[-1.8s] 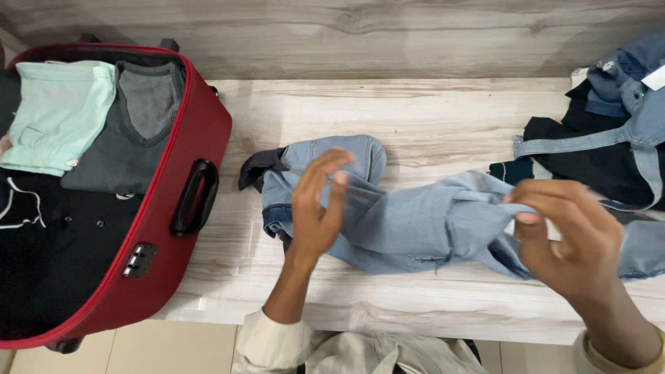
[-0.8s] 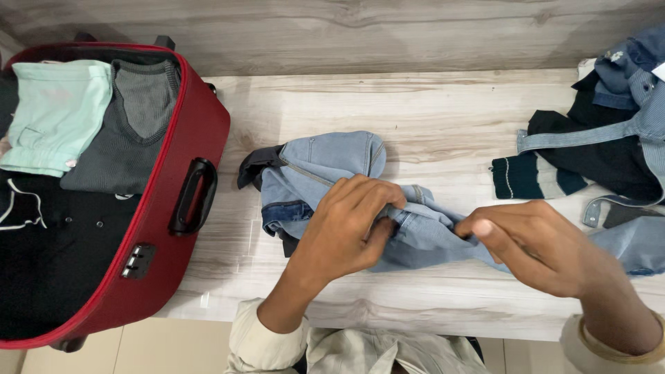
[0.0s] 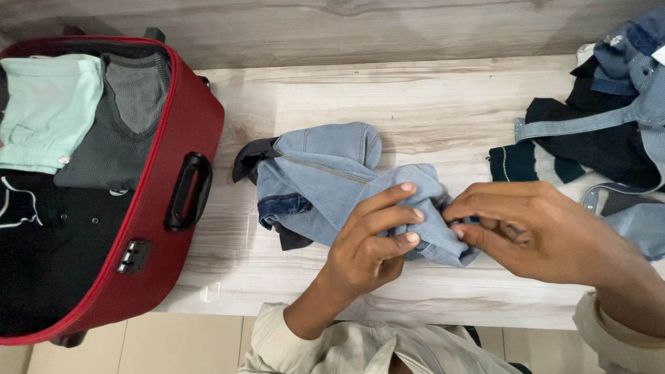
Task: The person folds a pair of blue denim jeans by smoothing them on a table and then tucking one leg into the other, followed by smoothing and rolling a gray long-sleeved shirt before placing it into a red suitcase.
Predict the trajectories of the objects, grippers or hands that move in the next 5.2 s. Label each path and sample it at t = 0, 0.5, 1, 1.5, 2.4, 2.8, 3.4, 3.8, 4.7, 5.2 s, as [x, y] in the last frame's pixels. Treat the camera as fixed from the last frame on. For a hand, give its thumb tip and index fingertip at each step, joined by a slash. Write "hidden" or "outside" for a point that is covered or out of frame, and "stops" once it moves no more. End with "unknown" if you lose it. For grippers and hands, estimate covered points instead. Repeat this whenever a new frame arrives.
light blue inside-out denim jeans: [421, 213] [436, 213] [408, 213] [419, 209] [408, 190] [400, 184] [395, 197] [402, 196] [408, 211] [407, 195]
left hand: [415, 228]/[407, 237] [436, 231]/[435, 198] [385, 179]/[377, 174] [400, 222]/[413, 204] [402, 235]/[405, 227] [399, 218]/[405, 202] [390, 233]/[412, 211] [373, 227]/[395, 214] [384, 205]/[391, 205] [395, 194]/[404, 203]
right hand: [454, 239]/[443, 216] [467, 195]/[465, 186] [439, 235]/[432, 222] [460, 224]/[448, 233] [441, 216]/[432, 216] [421, 211]/[421, 214] [420, 206]/[415, 211] [422, 224]/[414, 221] [436, 212]/[423, 187] [426, 207]/[424, 190]

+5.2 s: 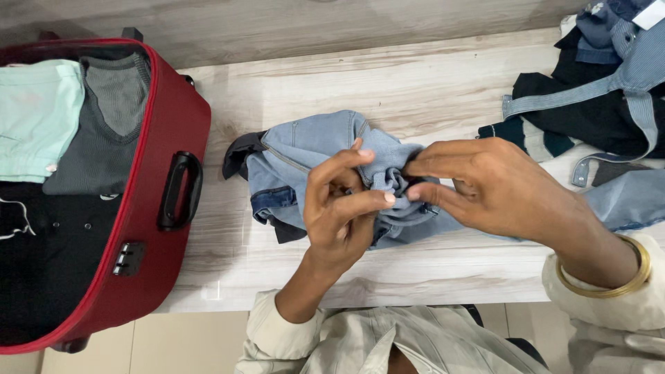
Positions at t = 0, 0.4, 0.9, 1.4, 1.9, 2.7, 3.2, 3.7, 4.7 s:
light blue inside-out denim jeans: [393, 185] [384, 180] [397, 190] [405, 181] [404, 182] [405, 166] [404, 185] [394, 179] [397, 176]
left hand: [382, 185]/[389, 194] [421, 218]/[348, 194] [363, 181]/[361, 156] [429, 217]/[394, 173] [390, 190]/[369, 187] [425, 221]/[402, 220] [390, 189]/[395, 165] [391, 206]/[393, 186] [387, 197]/[387, 186]
right hand: [412, 196]/[411, 178] [410, 184]/[411, 169] [527, 170]/[540, 161] [440, 164]/[446, 158] [492, 157]/[492, 160] [444, 199]/[447, 133] [432, 195]/[398, 159] [414, 212]/[390, 196] [408, 209]/[392, 202]

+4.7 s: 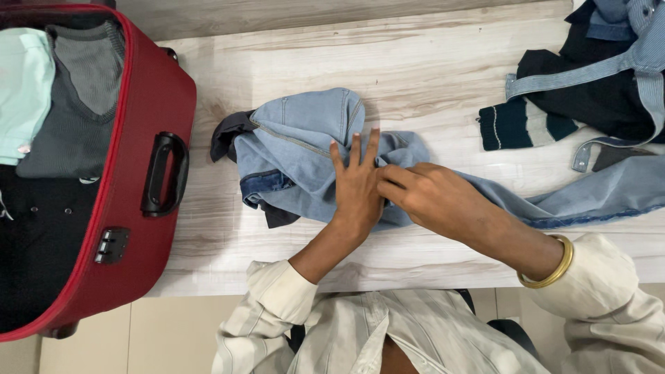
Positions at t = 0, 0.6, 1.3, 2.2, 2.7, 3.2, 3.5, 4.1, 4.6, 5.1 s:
light blue inside-out denim jeans: [393, 161] [399, 158] [410, 175] [413, 166] [429, 178] [423, 178] [420, 179] [415, 183] [409, 178] [406, 181]
left hand: [383, 183]/[383, 171] [388, 191]/[391, 187] [447, 223]/[439, 216] [362, 144]/[374, 105] [472, 227]/[473, 176] [422, 171]/[408, 168] [463, 230]/[434, 191] [411, 190]/[422, 131] [394, 186]/[397, 146] [391, 186]/[393, 151]
right hand: [404, 196]/[387, 188] [417, 188]/[418, 176] [461, 203]/[454, 178] [580, 135]/[589, 123] [508, 138]/[529, 105] [474, 194]/[485, 155] [478, 183]/[488, 163] [498, 186]/[511, 163] [565, 175]/[555, 162] [520, 198]/[586, 143]

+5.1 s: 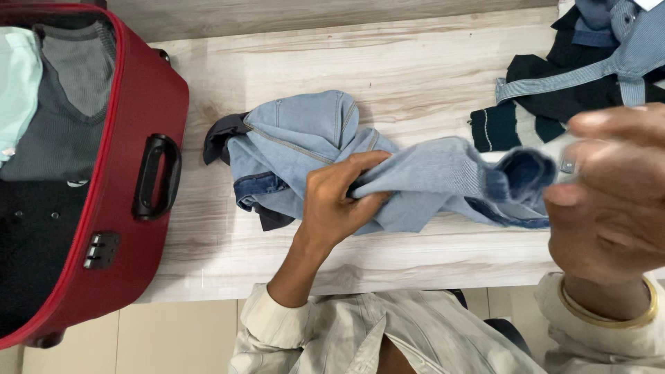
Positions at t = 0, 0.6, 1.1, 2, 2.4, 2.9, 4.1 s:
light blue inside-out denim jeans: [400, 182] [403, 195] [395, 189] [427, 199] [598, 167] [623, 133] [548, 125]
left hand: [385, 187]/[387, 153] [396, 195]/[400, 173] [315, 216]/[277, 164] [423, 302]/[415, 215] [445, 209]/[502, 207] [499, 65]/[484, 25] [55, 198]/[45, 182]
right hand: [511, 196]/[572, 142] [442, 230]/[419, 168] [618, 151]/[598, 128] [432, 233]/[446, 198] [637, 178]/outside outside [184, 147]/[171, 127]

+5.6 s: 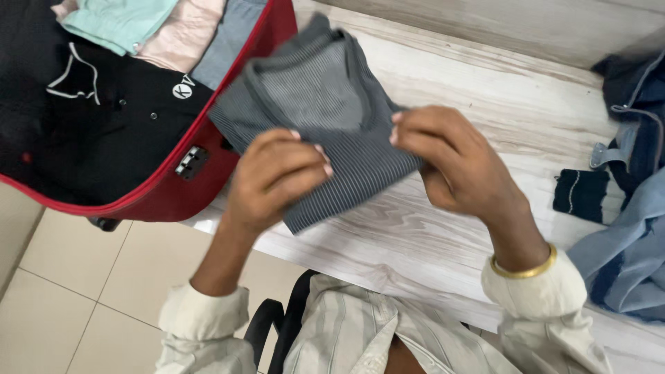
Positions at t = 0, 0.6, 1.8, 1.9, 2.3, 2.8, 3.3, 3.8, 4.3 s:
gray striped long-sleeved shirt: [322, 130] [436, 237] [459, 144] [457, 136] [433, 145] [446, 147] [445, 157] [415, 165] [454, 174]
left hand: [321, 183]/[322, 169] [394, 231]/[397, 218] [368, 106]/[365, 82] [375, 129]/[370, 109] [421, 243]/[419, 199] [413, 212]/[410, 190] [384, 197]/[383, 188] [279, 208]/[241, 217] [340, 209]/[331, 179]
right hand: [428, 152]/[395, 142] [489, 249]/[479, 227] [545, 160]/[569, 131] [541, 163]/[570, 139] [434, 238]/[452, 206] [498, 202]/[496, 191] [409, 243]/[402, 224] [446, 227]/[449, 214] [641, 221]/[652, 223]

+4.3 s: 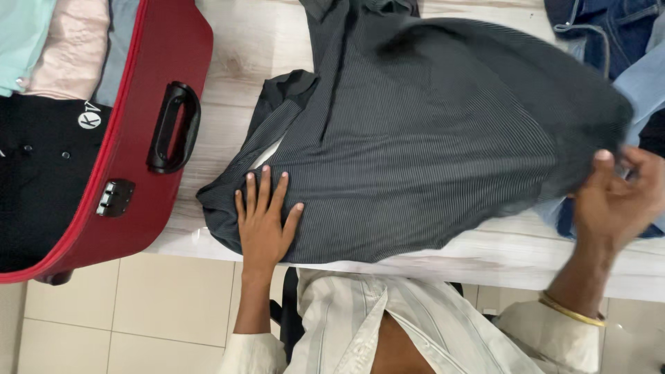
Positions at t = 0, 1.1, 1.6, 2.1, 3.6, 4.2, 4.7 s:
gray striped long-sleeved shirt: [405, 145] [360, 154] [359, 139] [366, 31] [384, 94] [381, 94] [380, 105]
left hand: [300, 205]/[284, 176] [271, 166]/[269, 160] outside/[257, 19] outside [306, 173]/[302, 170] [340, 181]/[343, 174] [349, 188]/[338, 171]
right hand: [604, 155]/[615, 155] [447, 190]/[458, 190] [420, 17]/outside [540, 52]/[530, 17] [374, 152]/[364, 156] [360, 166]/[366, 161] [388, 178]/[372, 155]

